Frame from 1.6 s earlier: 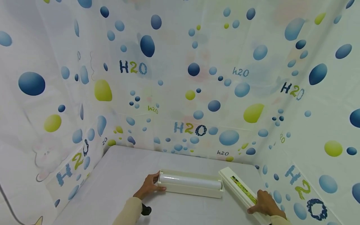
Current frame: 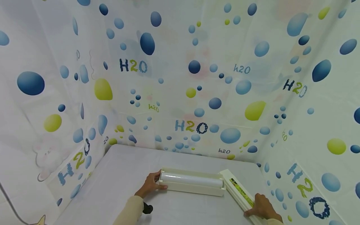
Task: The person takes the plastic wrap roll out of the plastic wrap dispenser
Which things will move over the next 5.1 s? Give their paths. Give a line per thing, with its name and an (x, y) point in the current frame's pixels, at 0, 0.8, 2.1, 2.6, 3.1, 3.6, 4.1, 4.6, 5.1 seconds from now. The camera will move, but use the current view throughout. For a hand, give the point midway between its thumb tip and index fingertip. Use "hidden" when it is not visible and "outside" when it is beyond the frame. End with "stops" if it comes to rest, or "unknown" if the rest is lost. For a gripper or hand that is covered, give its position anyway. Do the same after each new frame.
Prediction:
white dispenser lid with green label: (245, 197) (243, 197) (234, 190) stops
right hand: (245, 209) (242, 212) (207, 152) (205, 166) (206, 182) (205, 182) (205, 182) (205, 182) (209, 178)

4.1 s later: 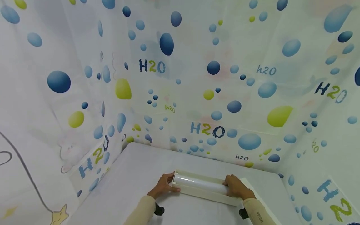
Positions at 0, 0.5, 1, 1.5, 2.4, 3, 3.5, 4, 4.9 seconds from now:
plastic wrap roll: (205, 184) (205, 184) (206, 180) (209, 171) (210, 162) (210, 160) (210, 161) (209, 161) (207, 163)
right hand: (220, 189) (220, 188) (224, 185) (226, 178) (225, 169) (225, 167) (224, 169) stops

